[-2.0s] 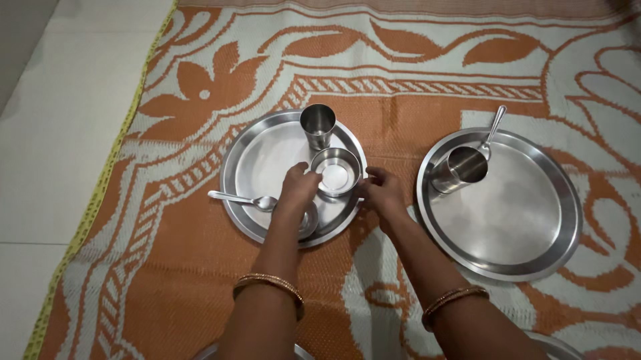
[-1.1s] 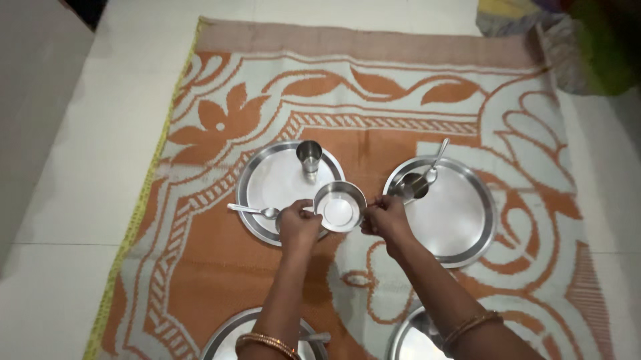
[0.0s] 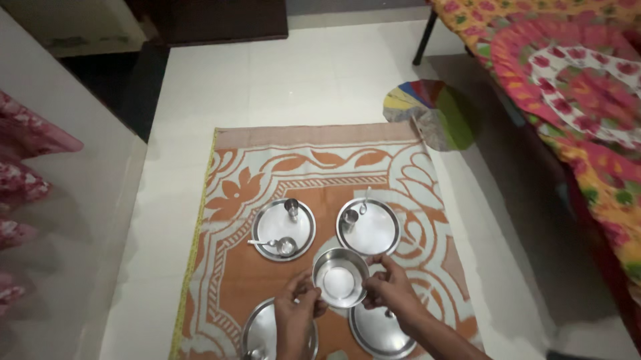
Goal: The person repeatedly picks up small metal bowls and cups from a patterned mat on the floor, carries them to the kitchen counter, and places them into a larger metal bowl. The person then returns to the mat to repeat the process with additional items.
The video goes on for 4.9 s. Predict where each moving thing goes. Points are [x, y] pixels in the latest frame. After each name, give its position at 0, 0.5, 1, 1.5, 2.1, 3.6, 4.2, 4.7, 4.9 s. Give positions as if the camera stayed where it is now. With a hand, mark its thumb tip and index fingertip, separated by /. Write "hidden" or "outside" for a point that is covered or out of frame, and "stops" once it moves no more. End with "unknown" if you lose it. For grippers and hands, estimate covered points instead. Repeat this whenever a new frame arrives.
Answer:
straight-sided steel bowl: [340, 277] [389, 348] outside outside hidden hidden hidden hidden hidden
left hand: [317, 289]/[314, 271] [354, 358]/[352, 327] outside outside unknown
right hand: [365, 282]/[366, 265] outside/[424, 325] outside outside unknown

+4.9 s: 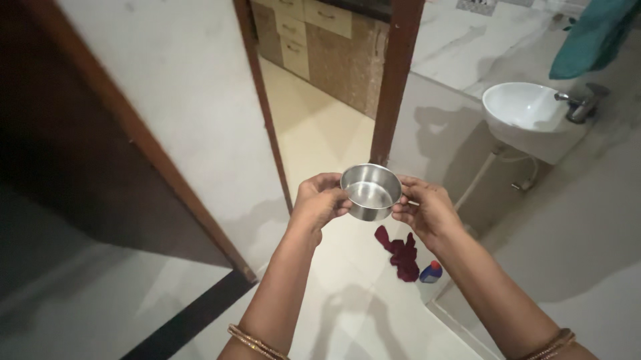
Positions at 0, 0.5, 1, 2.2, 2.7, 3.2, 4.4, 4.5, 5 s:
straight-sided steel bowl: [371, 192] [365, 119] [355, 72] [344, 13] [331, 0] outside outside outside outside
left hand: [346, 192]/[343, 181] [347, 115]/[346, 109] [338, 67]/[338, 65] [333, 9]/[332, 7] outside outside outside outside outside
right hand: [405, 187]/[393, 182] [392, 113]/[383, 112] [377, 66]/[371, 66] [358, 11]/[355, 10] [343, 1]/[341, 0] outside outside outside outside

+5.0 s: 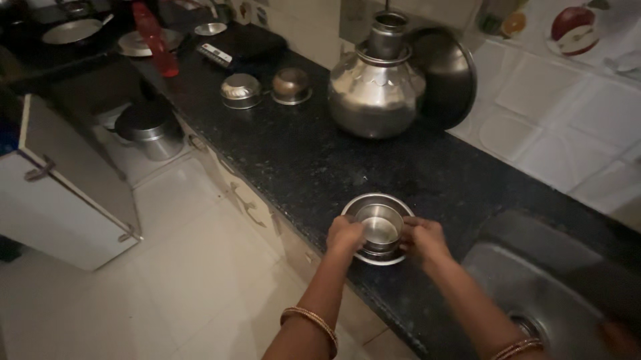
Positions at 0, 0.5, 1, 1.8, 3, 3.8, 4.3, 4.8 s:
left hand: [360, 227]/[357, 223] [355, 231]/[350, 220] [318, 257]/[318, 254] outside outside unknown
right hand: [404, 227]/[399, 220] [406, 224]/[401, 216] [351, 236]/[348, 237] outside outside unknown

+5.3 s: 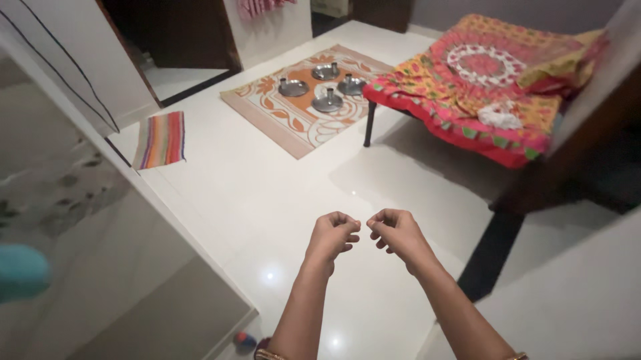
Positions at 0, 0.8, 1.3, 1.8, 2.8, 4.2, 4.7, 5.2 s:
left hand: [358, 222]/[356, 227] [310, 112]/[311, 114] [302, 79]/[303, 82] [291, 53]/[290, 55] [291, 13]/[292, 14] outside outside outside
right hand: [368, 221]/[371, 228] [320, 110]/[322, 117] [308, 75]/[309, 81] [295, 50]/[296, 53] [295, 11]/[296, 14] outside outside outside

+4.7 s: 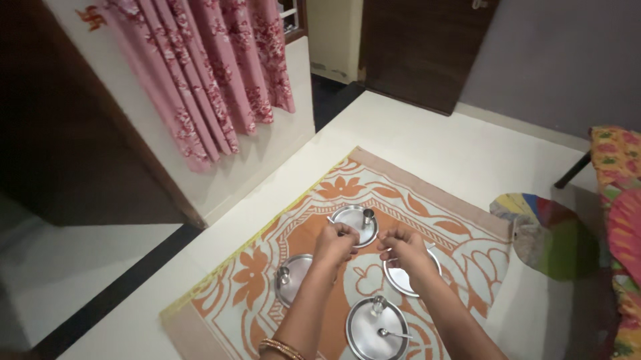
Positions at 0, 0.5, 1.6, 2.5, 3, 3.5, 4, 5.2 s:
small tapered steel bowl: hidden hidden [347, 233] [347, 233] [348, 234] [349, 226] [351, 208] [375, 254]
left hand: [356, 236]/[356, 236] [347, 197]/[349, 200] [338, 223]/[338, 229] [341, 238]/[340, 235] [342, 236]/[344, 235] [343, 231]/[343, 228] [343, 216]/[345, 212] [362, 256]/[372, 249]
right hand: [384, 240]/[380, 238] [376, 205]/[374, 204] [364, 231]/[364, 233] [359, 245]/[362, 242] [355, 241]/[358, 237] [359, 236]/[361, 233] [363, 225]/[365, 220] [396, 284]/[398, 276]

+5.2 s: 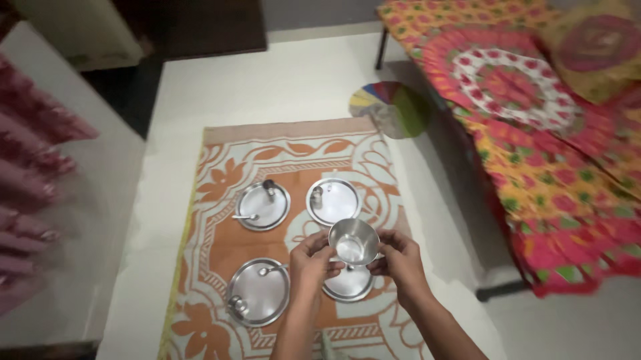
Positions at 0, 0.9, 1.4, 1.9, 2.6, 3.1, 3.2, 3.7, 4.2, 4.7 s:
small tapered steel bowl: [354, 242] outside outside outside hidden hidden hidden hidden hidden hidden
left hand: [332, 249]/[332, 233] outside outside outside unknown
right hand: [380, 247]/[373, 237] outside outside outside unknown

